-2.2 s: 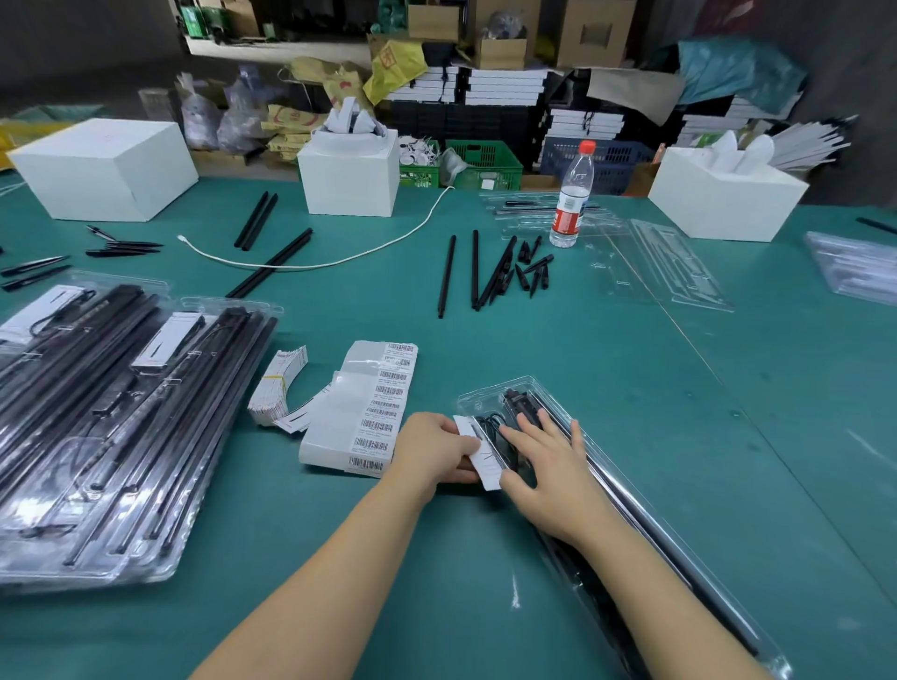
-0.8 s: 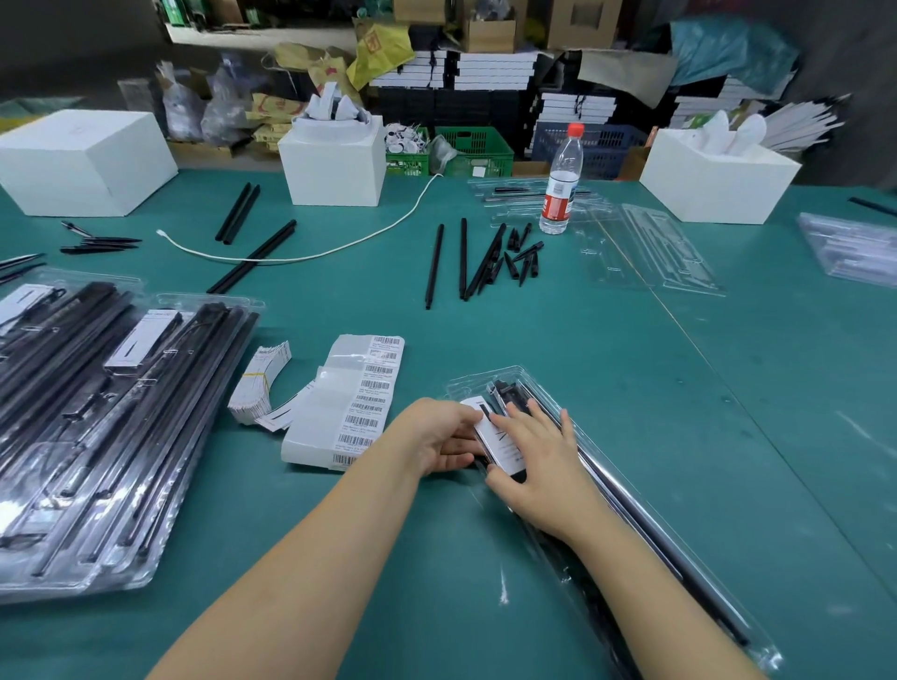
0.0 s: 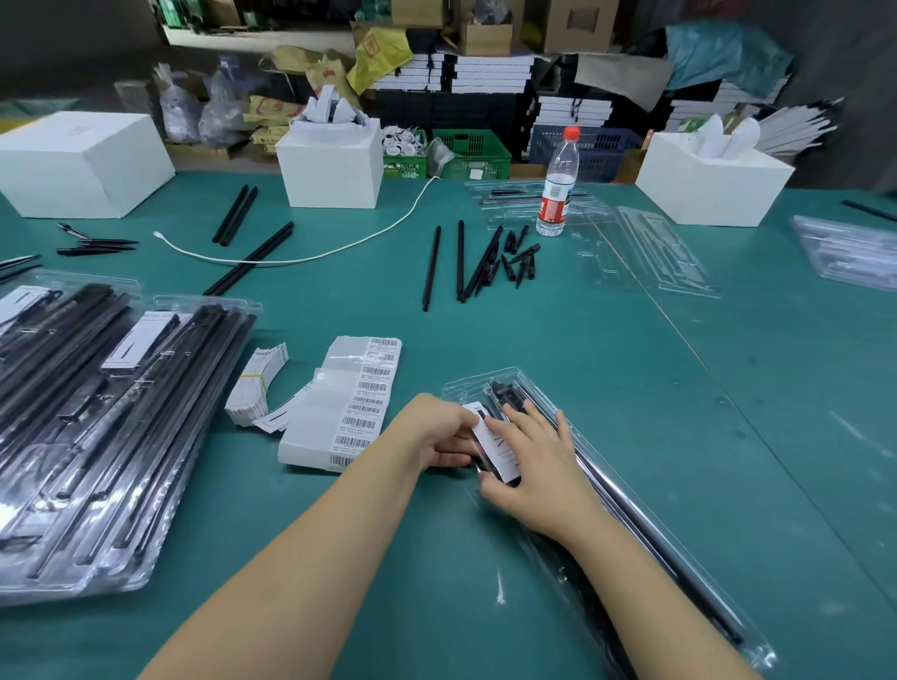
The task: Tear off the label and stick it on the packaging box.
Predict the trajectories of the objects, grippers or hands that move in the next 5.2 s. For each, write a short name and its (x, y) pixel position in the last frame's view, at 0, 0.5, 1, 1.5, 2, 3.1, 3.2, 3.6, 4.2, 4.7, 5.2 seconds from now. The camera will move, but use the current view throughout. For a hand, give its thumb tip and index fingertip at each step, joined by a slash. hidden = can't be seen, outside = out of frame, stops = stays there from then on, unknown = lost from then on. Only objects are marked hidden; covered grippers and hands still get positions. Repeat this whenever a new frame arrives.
clear blister pack of black rods and cable: (591, 519) (590, 519) (590, 519) (581, 528) (554, 522) (518, 459) (516, 458) (517, 454) (517, 454) (515, 465) (500, 481)
white product card: (492, 442) (487, 445) (479, 440) (490, 445) (490, 417) (475, 361) (472, 362) (472, 364) (466, 366) (479, 372) (454, 398)
left hand: (473, 425)/(476, 426) (461, 416)/(434, 418) (461, 408)/(446, 402) (457, 411)/(442, 414) (513, 451)/(481, 435) (492, 433)/(490, 416) (487, 438)/(485, 430) (490, 444)/(487, 424) (490, 443)/(486, 433) (489, 452)/(484, 429) (460, 393)/(469, 408)
right hand: (485, 471)/(485, 414) (473, 479)/(483, 419) (492, 449)/(481, 421) (520, 495)/(557, 408) (509, 470)/(551, 405) (538, 424)/(487, 436) (538, 422)/(488, 434) (546, 414)/(484, 431) (539, 409)/(485, 436) (520, 426)/(497, 438) (500, 467)/(498, 453)

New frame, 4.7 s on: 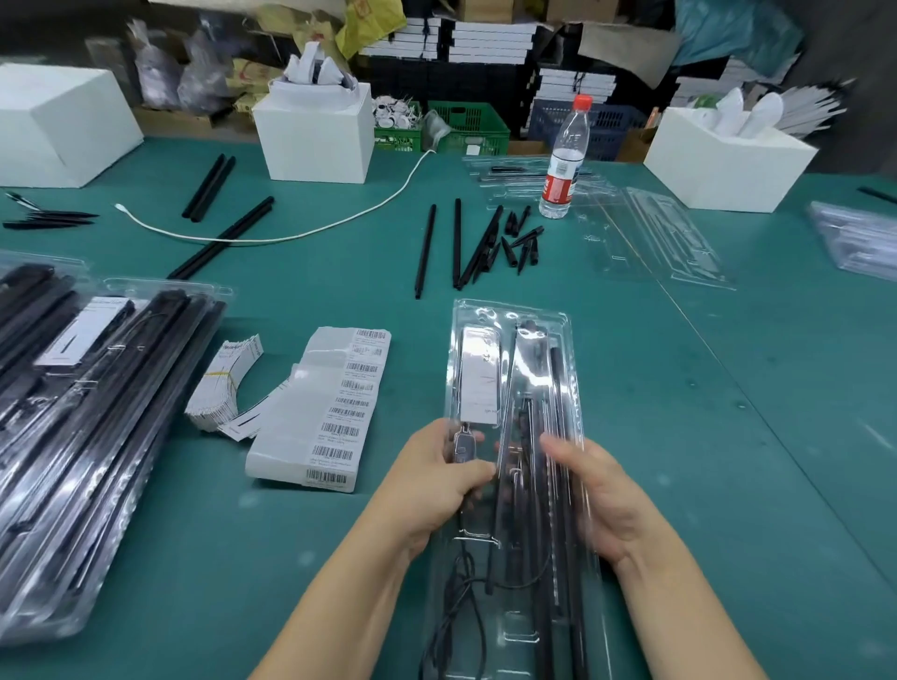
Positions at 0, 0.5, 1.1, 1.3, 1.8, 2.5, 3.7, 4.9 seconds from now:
clear blister pack of black rods and cable: (519, 484) (502, 502) (512, 490) (519, 494) (511, 500) (488, 543) (483, 540) (521, 313)
white product card: (479, 374) (450, 404) (460, 394) (473, 400) (470, 410) (440, 464) (433, 461) (463, 233)
left hand: (489, 466)/(484, 440) (457, 399)/(467, 416) (468, 396)/(475, 410) (484, 403)/(477, 431) (479, 405)/(471, 428) (432, 386)/(443, 409) (422, 383)/(431, 408) (460, 352)/(455, 328)
right hand: (527, 443)/(498, 450) (503, 488)/(498, 466) (551, 353)/(578, 317) (477, 316)/(478, 306) (468, 338)/(470, 346) (434, 389)/(441, 398) (431, 386)/(430, 394) (530, 355)/(532, 313)

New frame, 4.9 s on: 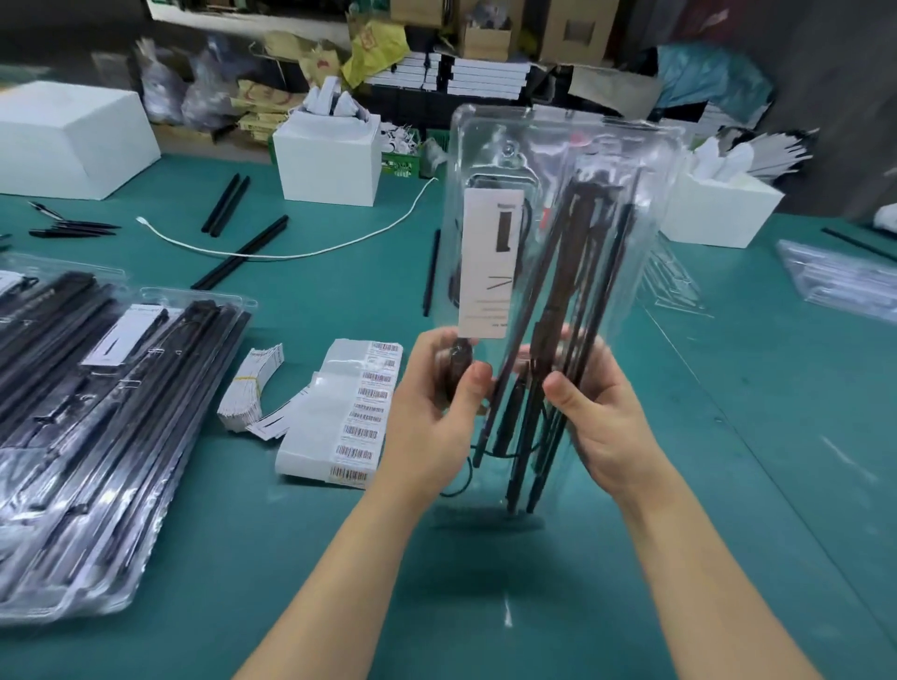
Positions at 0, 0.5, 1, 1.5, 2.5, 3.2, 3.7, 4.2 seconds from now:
clear blister pack of black rods and cable: (535, 329) (540, 319) (481, 421) (517, 450) (482, 433) (481, 426) (482, 417) (482, 413)
white product card: (489, 262) (493, 250) (451, 307) hidden hidden hidden hidden hidden
left hand: (484, 360)/(479, 340) (480, 351)/(474, 323) (452, 339)/(466, 358) (480, 415)/(481, 396) (453, 422)/(437, 410) (442, 427)/(441, 402) (465, 443)/(471, 419) (504, 468)/(507, 429)
right hand: (542, 364)/(543, 329) (535, 360)/(538, 339) (504, 368)/(523, 348) (534, 410)/(517, 412) (519, 449)/(493, 453) (527, 477)/(499, 444) (512, 493)/(497, 450) (512, 468)/(506, 463)

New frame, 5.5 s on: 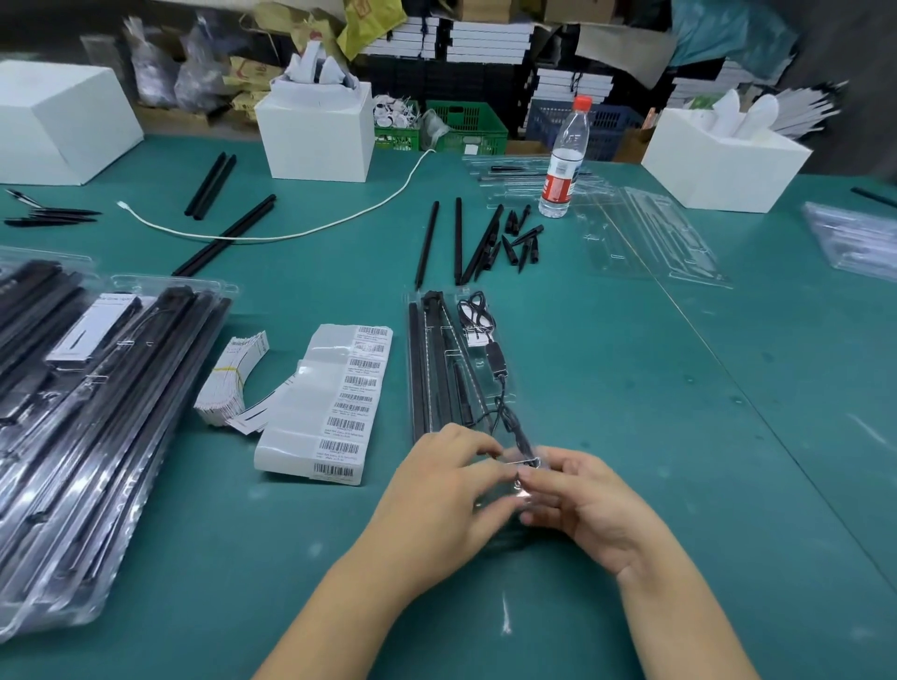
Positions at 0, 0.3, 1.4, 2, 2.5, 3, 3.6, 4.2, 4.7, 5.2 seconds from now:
clear blister pack of black rods and cable: (462, 393) (460, 384) (439, 358) (431, 359) (430, 356) (438, 357) (481, 405) (483, 414) (476, 409) (476, 409)
sheet of barcode labels: (328, 402) (328, 402) (328, 402) (328, 402) (328, 402) (328, 402) (328, 402) (331, 403) (338, 475) (333, 469)
small barcode label: (374, 332) (374, 332) (374, 332) (374, 332) (374, 332) (374, 332) (374, 332) (372, 334) (403, 409) (401, 393)
left hand: (520, 496)/(518, 469) (496, 457)/(503, 449) (423, 407)/(412, 414) (408, 402)/(402, 409) (402, 398)/(402, 403) (416, 403)/(422, 406) (517, 550)/(515, 535) (297, 437)/(285, 384) (257, 519)/(285, 452) (248, 443)/(260, 436)
right hand: (514, 474)/(497, 463) (529, 433)/(501, 442) (452, 399)/(456, 404) (462, 392)/(436, 389) (453, 389)/(445, 379) (470, 390)/(466, 390) (550, 508)/(568, 498) (512, 478)/(551, 482) (390, 377)/(418, 355) (385, 404)/(380, 381)

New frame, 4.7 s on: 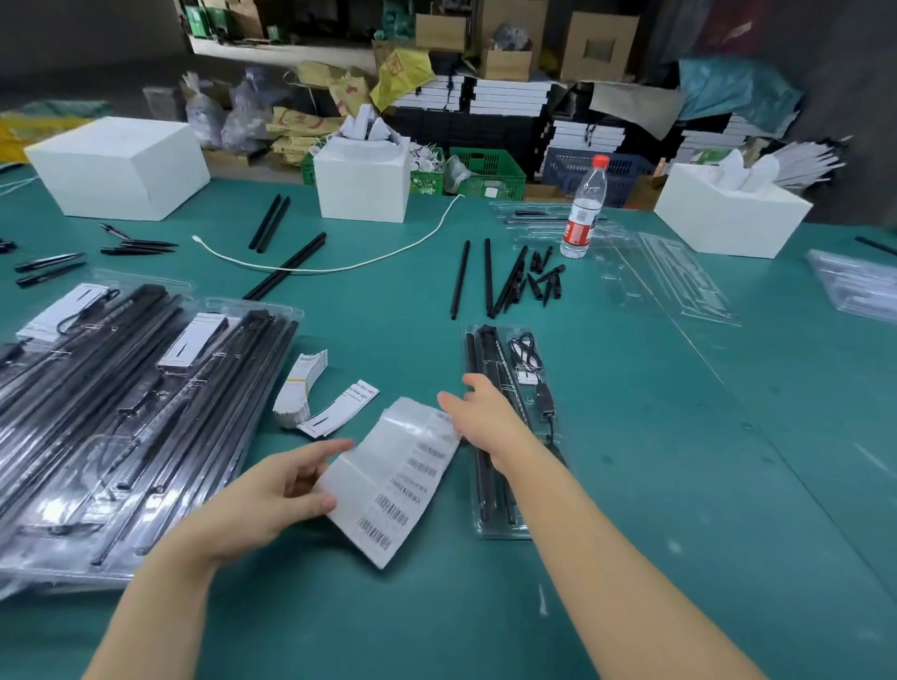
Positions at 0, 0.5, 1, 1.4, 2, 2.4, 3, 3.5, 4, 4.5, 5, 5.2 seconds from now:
small barcode label: (443, 423) (438, 407) (433, 379) (429, 376) (423, 387) (433, 383) (459, 371) (475, 395) (497, 410) (528, 415) (570, 472) (570, 469)
left hand: (331, 505)/(353, 450) (322, 441)/(329, 437) (419, 399)/(420, 348) (417, 397)/(416, 362) (410, 396)/(416, 356) (403, 400)/(414, 363) (365, 377)/(368, 343) (471, 384)/(467, 391) (497, 394)/(495, 395) (518, 402)/(520, 402) (560, 467)/(554, 458) (558, 465)/(554, 455)
right hand: (440, 391)/(460, 374) (433, 416)/(428, 396) (436, 375)/(438, 366) (439, 380)/(432, 376) (417, 386)/(412, 382) (433, 375)/(427, 386) (472, 376)/(462, 374) (482, 412)/(481, 393) (500, 426)/(495, 436) (553, 487)/(555, 449) (546, 515)/(559, 451) (551, 517)/(565, 448)

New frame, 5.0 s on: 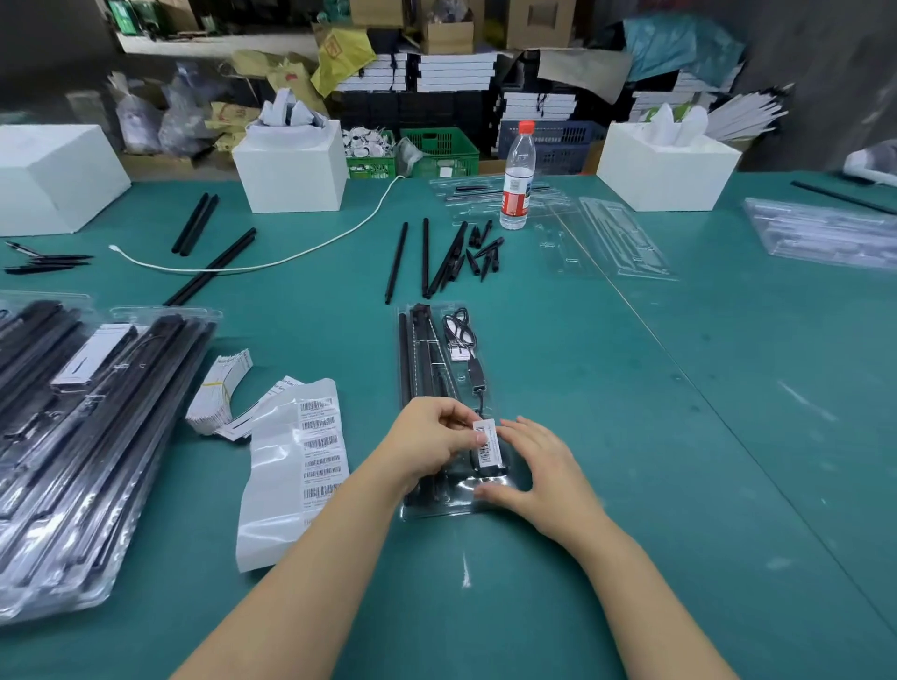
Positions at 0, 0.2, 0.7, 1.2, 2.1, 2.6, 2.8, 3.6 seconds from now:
left hand: (484, 440)/(478, 431) (483, 438)/(479, 428) (487, 440)/(480, 430) (491, 446)/(481, 416) (507, 429)/(465, 405) (507, 458)/(466, 406) (485, 436)/(469, 400) (443, 388)/(456, 346)
right hand: (472, 488)/(486, 424) (474, 490)/(493, 420) (475, 491)/(492, 423) (478, 491)/(499, 473) (493, 471)/(495, 473) (519, 451)/(509, 468) (514, 455)/(498, 462) (520, 450)/(505, 452)

